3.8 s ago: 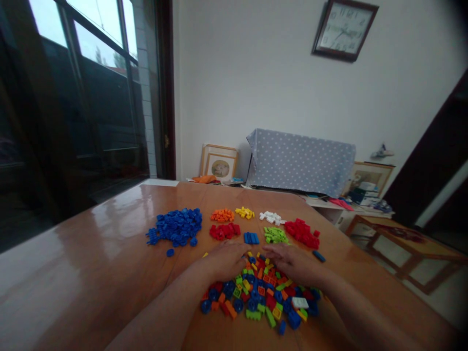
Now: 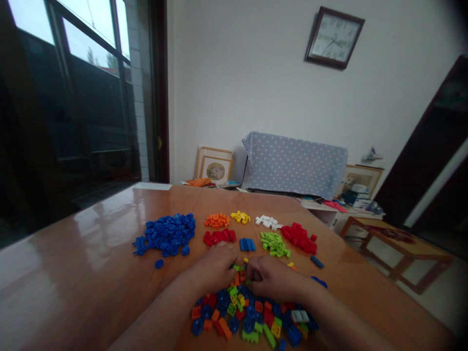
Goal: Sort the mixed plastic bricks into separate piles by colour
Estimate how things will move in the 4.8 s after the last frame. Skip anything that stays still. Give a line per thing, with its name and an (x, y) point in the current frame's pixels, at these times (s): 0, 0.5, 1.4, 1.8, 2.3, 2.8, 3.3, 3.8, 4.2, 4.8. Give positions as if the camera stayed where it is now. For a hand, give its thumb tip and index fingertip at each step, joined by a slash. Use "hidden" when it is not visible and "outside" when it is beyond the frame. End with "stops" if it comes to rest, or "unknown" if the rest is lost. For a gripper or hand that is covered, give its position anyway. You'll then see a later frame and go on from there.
small lime green brick: (237, 267) (237, 258) (240, 256) (270, 231) (266, 233) hidden hidden hidden hidden hidden
left hand: (232, 270)/(235, 269) (232, 263)/(237, 261) (238, 260)/(243, 254) (235, 255)/(242, 238) (234, 256)/(242, 240) (232, 255)/(241, 242) (234, 255)/(241, 248) (236, 257)/(241, 251) stops
right hand: (258, 288)/(253, 284) (271, 237)/(273, 239) (246, 261)/(246, 264) (271, 233)/(270, 236) (267, 236)/(266, 234) (266, 230)/(264, 229) (276, 233)/(275, 233) (286, 235)/(283, 238) (293, 270)/(292, 272) (283, 262)/(278, 261)

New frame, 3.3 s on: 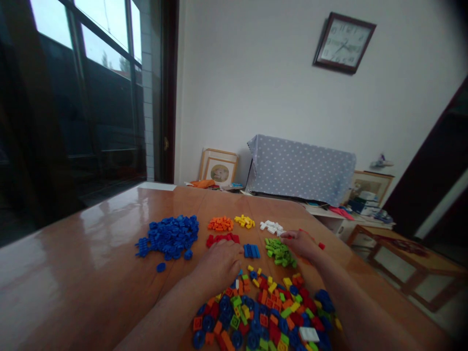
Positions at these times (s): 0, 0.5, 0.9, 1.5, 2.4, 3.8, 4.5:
right hand: (282, 240)/(281, 239) (292, 243)/(290, 246) (301, 281)/(299, 284) (290, 272)/(285, 271) (307, 308)/(300, 304) (302, 269)/(299, 269) (301, 274)/(296, 274)

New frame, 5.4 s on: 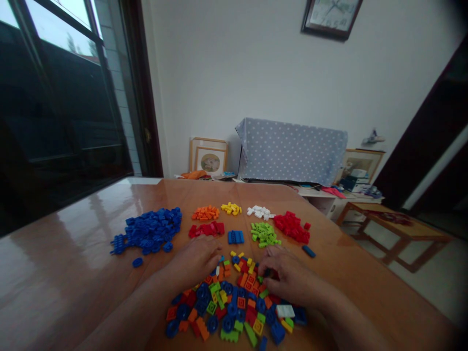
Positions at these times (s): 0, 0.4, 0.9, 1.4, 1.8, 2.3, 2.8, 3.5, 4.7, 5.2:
right hand: (270, 282)/(262, 279) (264, 279)/(262, 278) (263, 280)/(264, 280) (276, 246)/(275, 248) (279, 242)/(279, 248) (273, 274)/(273, 276) (278, 287)/(270, 291) (273, 288)/(267, 286) (272, 282)/(272, 284) (273, 292)/(271, 291)

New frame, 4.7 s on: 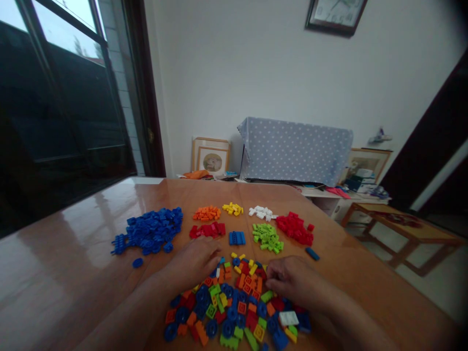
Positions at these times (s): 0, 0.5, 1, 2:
long lime green brick: (267, 296) (264, 298) (262, 289) (279, 250)
right hand: (273, 286)/(273, 288) (275, 296)/(273, 295) (273, 290)/(269, 287) (279, 256)/(284, 260)

